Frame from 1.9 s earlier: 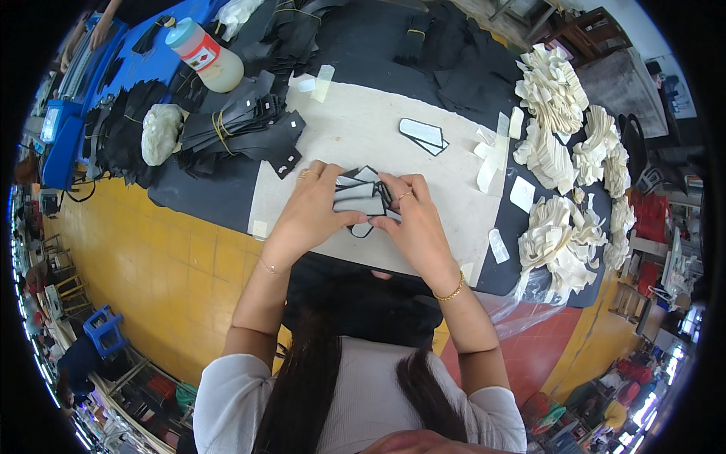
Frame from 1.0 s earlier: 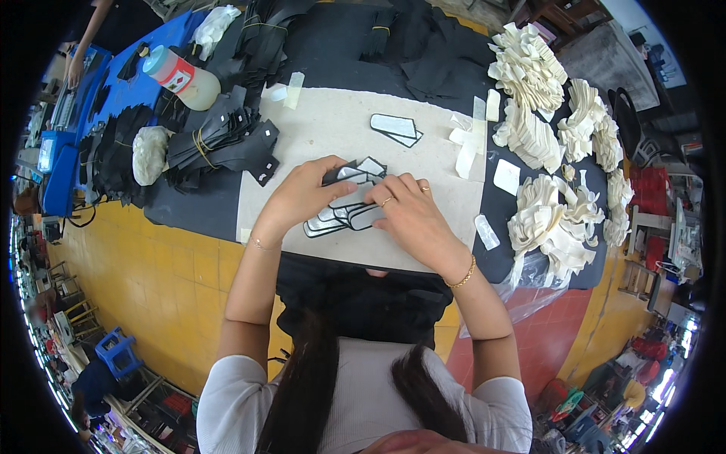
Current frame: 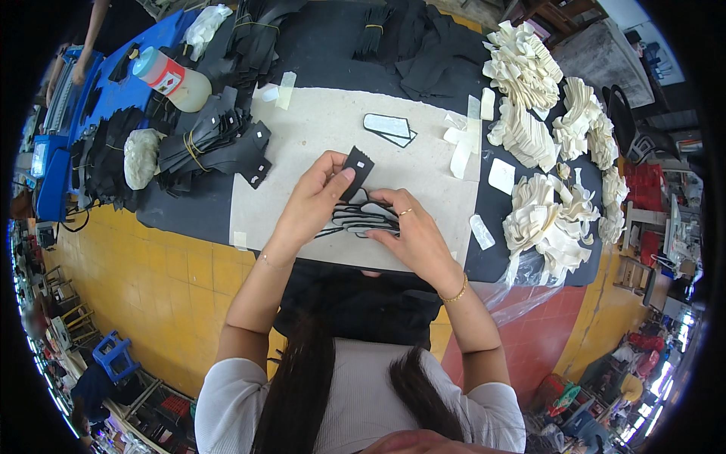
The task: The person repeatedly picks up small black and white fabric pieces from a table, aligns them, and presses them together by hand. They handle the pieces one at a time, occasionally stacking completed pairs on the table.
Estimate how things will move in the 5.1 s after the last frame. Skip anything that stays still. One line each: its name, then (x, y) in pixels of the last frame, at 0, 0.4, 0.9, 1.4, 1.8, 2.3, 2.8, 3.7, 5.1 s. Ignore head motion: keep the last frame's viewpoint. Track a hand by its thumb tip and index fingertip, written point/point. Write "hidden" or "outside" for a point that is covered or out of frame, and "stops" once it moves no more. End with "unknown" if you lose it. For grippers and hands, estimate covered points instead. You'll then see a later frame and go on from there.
stack of black and white fabric pieces: (364, 216) (394, 219) (391, 211) (391, 204) (384, 218) (390, 234) (383, 223) (372, 232) (371, 219)
black fabric piece with white backing: (355, 173) (345, 173) (358, 162) (366, 180) (371, 168) (379, 192) hidden hidden hidden
black-edged white fabric piece: (327, 229) (327, 229) (327, 229) (327, 229) (327, 229) hidden hidden (362, 204) hidden
left hand: (351, 173)/(354, 168) (344, 179)/(340, 165) (359, 172)/(356, 138) (366, 191)/(369, 156) (365, 172)/(370, 158) (374, 194)/(377, 176) (374, 207)/(374, 193) (347, 215)/(349, 197) (365, 235)/(367, 200)
right hand: (371, 231)/(374, 194) (397, 233)/(399, 203) (398, 230)/(397, 186) (394, 220)/(400, 181) (395, 232)/(396, 206) (398, 247)/(399, 220) (390, 235)/(389, 210) (387, 247)/(377, 220) (394, 142)/(399, 115)

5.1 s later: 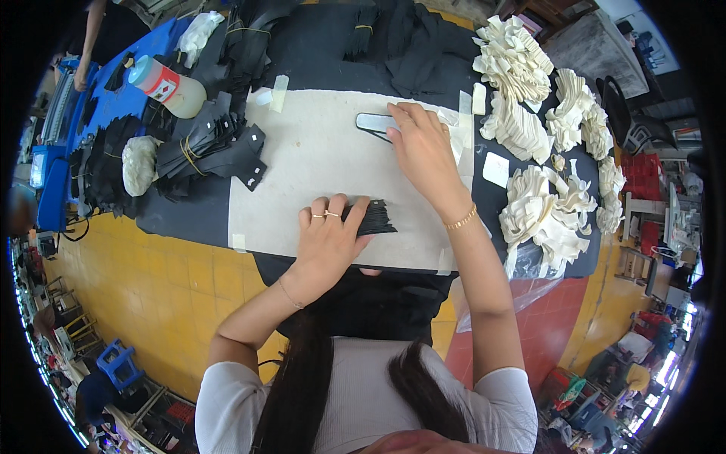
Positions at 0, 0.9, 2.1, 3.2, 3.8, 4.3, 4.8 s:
stack of black and white fabric pieces: (368, 217) (371, 220) (364, 221) (382, 213) (389, 219) (383, 234) (363, 184)
yellow rubber band: hidden hidden hidden hidden (430, 218) (389, 234) (385, 219)
left hand: (362, 234)/(363, 198) (361, 238)/(359, 197) (354, 239)/(360, 193) (374, 219)/(381, 208) (367, 214)/(390, 218) (385, 251)/(384, 225) (352, 189)/(360, 184)
right hand: (387, 140)/(391, 113) (391, 205)/(390, 173) (544, 170)/(547, 158) (597, 161)/(597, 160) (439, 203)/(442, 189) (395, 267)/(395, 234) (404, 266)/(408, 251)

